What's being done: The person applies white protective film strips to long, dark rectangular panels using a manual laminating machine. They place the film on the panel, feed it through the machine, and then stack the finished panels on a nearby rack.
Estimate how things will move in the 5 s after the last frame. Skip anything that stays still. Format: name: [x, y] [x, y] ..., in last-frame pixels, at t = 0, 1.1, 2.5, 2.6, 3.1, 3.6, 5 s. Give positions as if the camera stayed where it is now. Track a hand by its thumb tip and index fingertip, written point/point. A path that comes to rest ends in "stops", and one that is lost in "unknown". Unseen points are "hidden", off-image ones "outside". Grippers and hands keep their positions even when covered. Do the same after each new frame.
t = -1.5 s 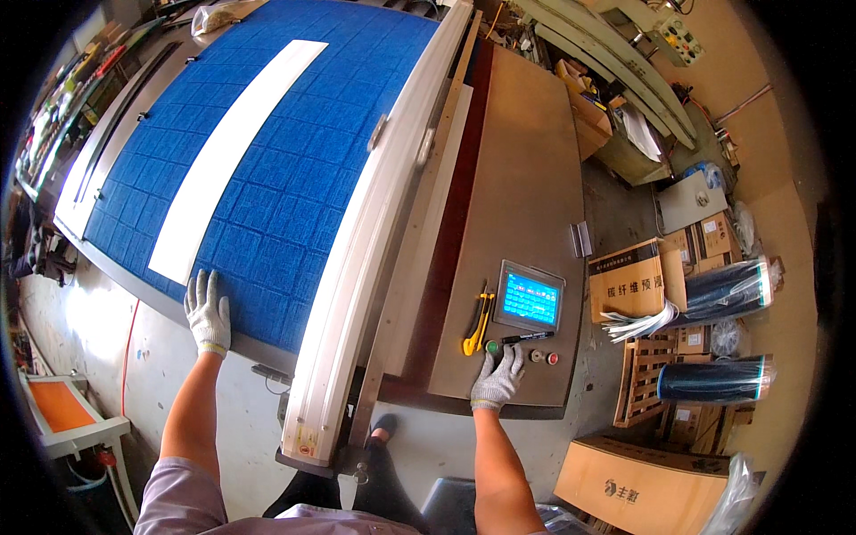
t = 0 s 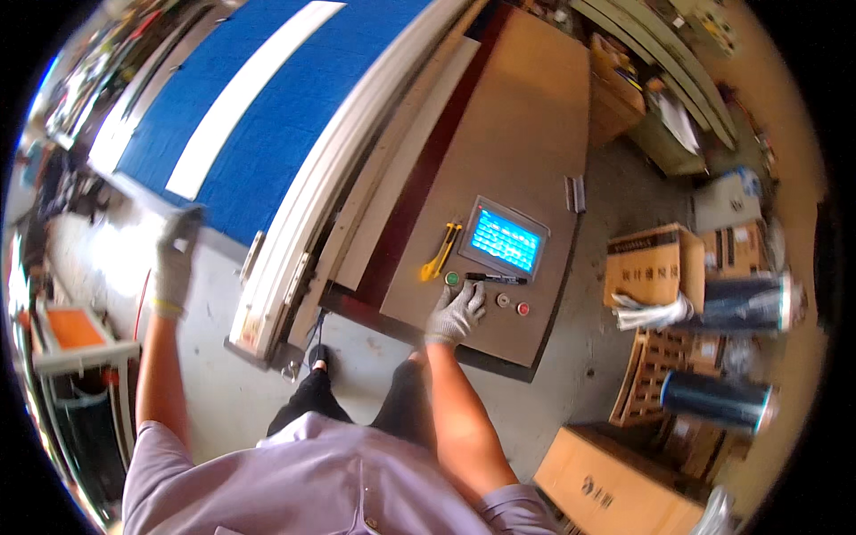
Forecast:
long black panel strip: [408, 154] [397, 158] [658, 212] [672, 262] [538, 147] [510, 129] [517, 124]
narrow white trim strip: hidden hidden hidden hidden [413, 175] [413, 175] [492, 241]
left hand: [200, 232]/[200, 215] [353, 269]/[328, 293] [398, 243]/[363, 193] [383, 273]/[374, 241] [441, 295]/[439, 294] [468, 221]/[456, 221] [418, 354]/[409, 346]
right hand: [449, 288]/[470, 281] [453, 314]/[466, 290] unknown

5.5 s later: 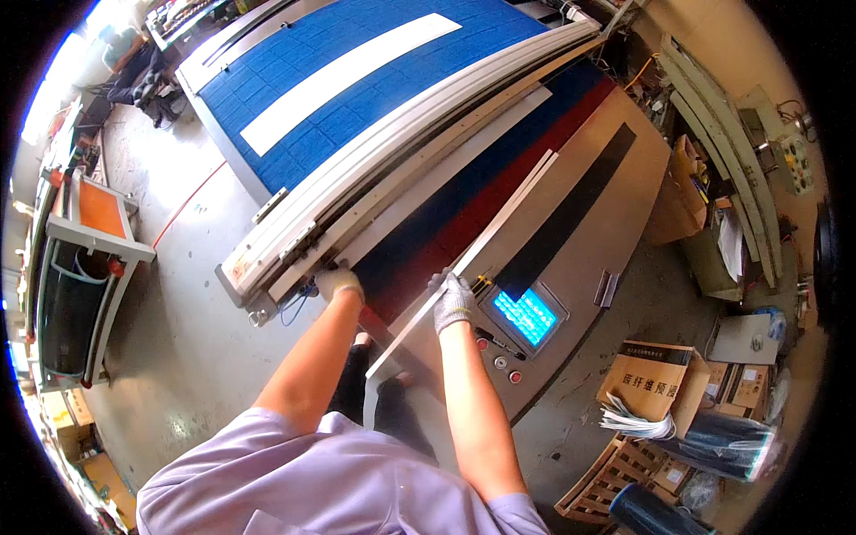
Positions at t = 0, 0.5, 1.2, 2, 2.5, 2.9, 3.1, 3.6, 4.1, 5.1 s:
narrow white trim strip: [456, 270] [462, 237] [571, 292] [677, 425] [689, 444] [673, 418] [676, 414] [676, 414] [674, 415] hidden
long white offcut strip: [428, 174] [425, 225] [534, 307] [605, 512] [678, 446] [657, 413] [661, 411] [659, 415] [656, 416] hidden
left hand: [345, 260]/[326, 265] [319, 368]/[320, 361] [524, 314]/[552, 312] [639, 499]/[648, 481] [700, 410]/[695, 408] [637, 398]/[629, 398] [642, 400]/[634, 400] [642, 405]/[634, 406] [606, 416]/[601, 411] [303, 477]/[299, 471]
right hand: [448, 271]/[445, 268] [454, 238]/[432, 235] [517, 374]/[523, 349] outside [648, 479]/[645, 478] [650, 424]/[649, 425] [656, 421]/[655, 422] [649, 429]/[655, 430] [633, 451]/[635, 451] [489, 361]/[507, 348]

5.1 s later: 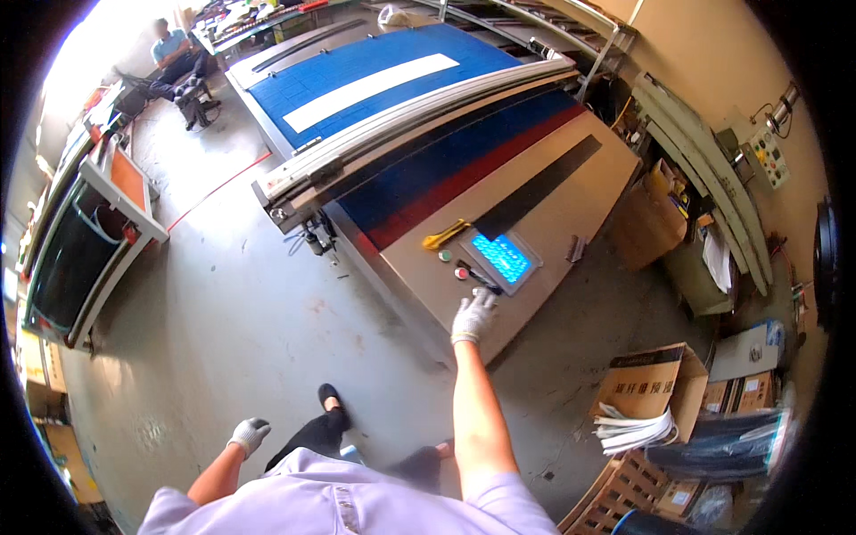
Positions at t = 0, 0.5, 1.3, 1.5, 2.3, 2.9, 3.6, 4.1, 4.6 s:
wide white film strip: [370, 87] [370, 87] [365, 94] [371, 96] [377, 99] [374, 100] [361, 112] stops
left hand: [271, 426]/[269, 423] [224, 302]/[223, 301] [309, 135]/[310, 121] [305, 126]/[300, 115] [301, 119]/[305, 120] [319, 139]/[326, 142] [299, 187]/[302, 187] [303, 189]/[302, 190] [281, 162]/[290, 166]
right hand: [470, 303]/[486, 289] [475, 305]/[487, 296] [448, 310]/[465, 306] [443, 311]/[460, 310] [436, 295]/[456, 280] [437, 276]/[452, 267] [440, 277]/[460, 273] [449, 278]/[468, 276] [447, 275]/[465, 277]

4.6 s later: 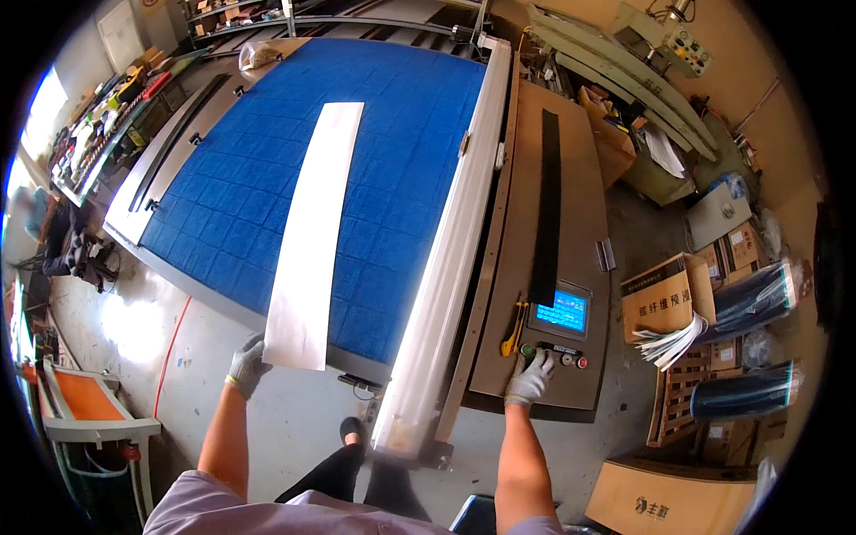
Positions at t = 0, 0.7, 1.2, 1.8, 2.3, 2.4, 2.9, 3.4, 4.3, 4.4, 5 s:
wide white film strip: [314, 225] [337, 233] [356, 236] [393, 227] [393, 234] [405, 237] [466, 248] [466, 248] [466, 248] [466, 248] [467, 258]
left hand: [261, 343]/[269, 334] [288, 354]/[293, 322] [297, 349]/[301, 318] [315, 318]/[325, 289] [360, 320]/[366, 287] [364, 318]/[371, 289] [296, 320]/[301, 315] [303, 332]/[307, 323] [341, 334]/[347, 323] [341, 337]/[346, 326] [297, 356]/[304, 340]
right hand: [524, 356]/[541, 348] [524, 356]/[538, 351] [522, 356]/[536, 351] [521, 354]/[537, 350] [523, 353]/[536, 351] [523, 354]/[536, 351] [522, 353]/[535, 351] [523, 353]/[536, 352] [426, 375]/[431, 351] [425, 372]/[428, 351] [439, 374]/[439, 367]

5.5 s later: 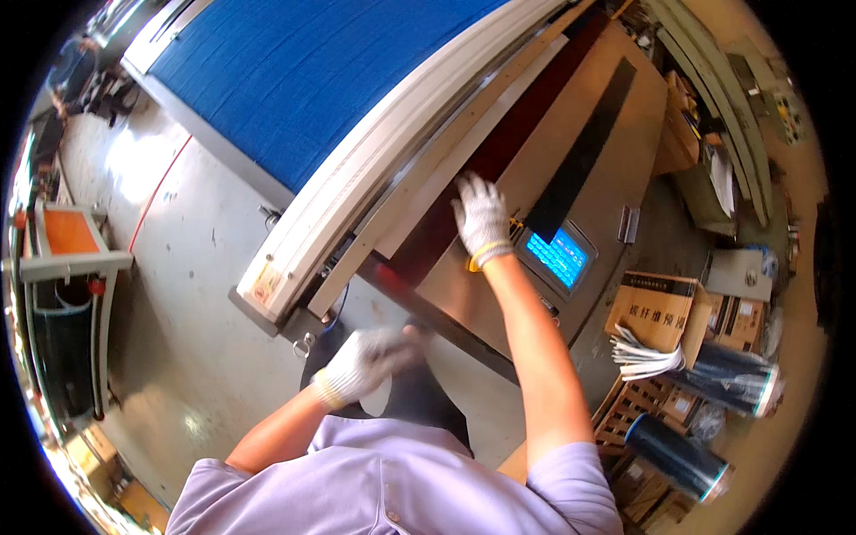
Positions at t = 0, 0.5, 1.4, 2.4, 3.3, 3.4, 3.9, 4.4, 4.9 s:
wide white film strip: [455, 154] [463, 158] [499, 138] [477, 132] [512, 137] stops
left hand: [404, 345]/[409, 344] [386, 256]/[379, 256] [384, 258]/[382, 263] [382, 250]/[378, 255] [348, 313]/[355, 313] [333, 301]/[341, 302] [283, 163]/[287, 165] [331, 153]/[334, 146] [374, 167]/[395, 127]
right hand: [458, 203]/[464, 182] [461, 195]/[458, 172] [422, 216]/[421, 225] [414, 207]/[416, 221] [528, 317]/[540, 309] [528, 318]/[540, 310] [513, 309]/[534, 312] [517, 314]/[528, 315] [521, 312]/[531, 311]

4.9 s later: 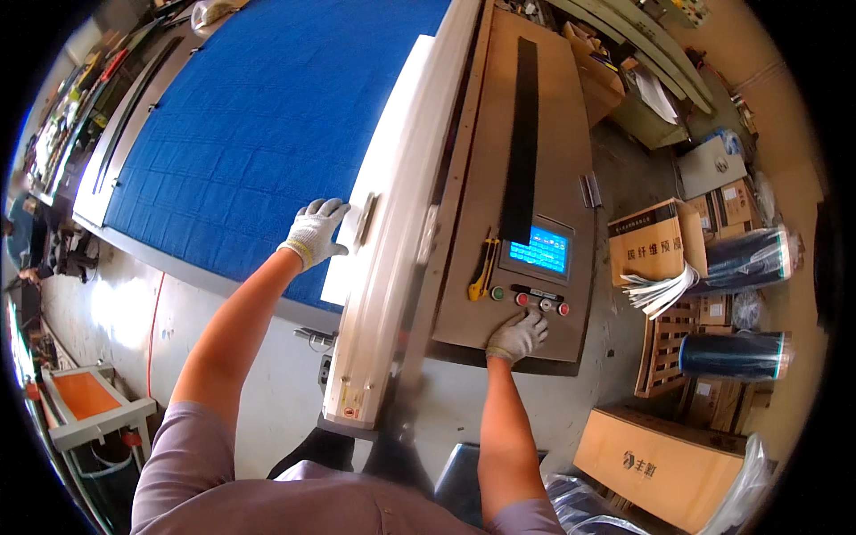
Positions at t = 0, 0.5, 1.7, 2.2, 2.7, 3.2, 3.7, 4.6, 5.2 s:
wide white film strip: [373, 163] hidden [376, 167] [378, 168] [379, 167] [380, 167] [380, 164] [372, 185] hidden
right hand: [526, 312]/[534, 306] [524, 312]/[534, 306] [419, 329]/[420, 300] [423, 325]/[416, 301] [417, 331]/[413, 310] [417, 336]/[410, 312] [459, 289]/[464, 267] [410, 330]/[415, 311] [405, 333]/[411, 310]

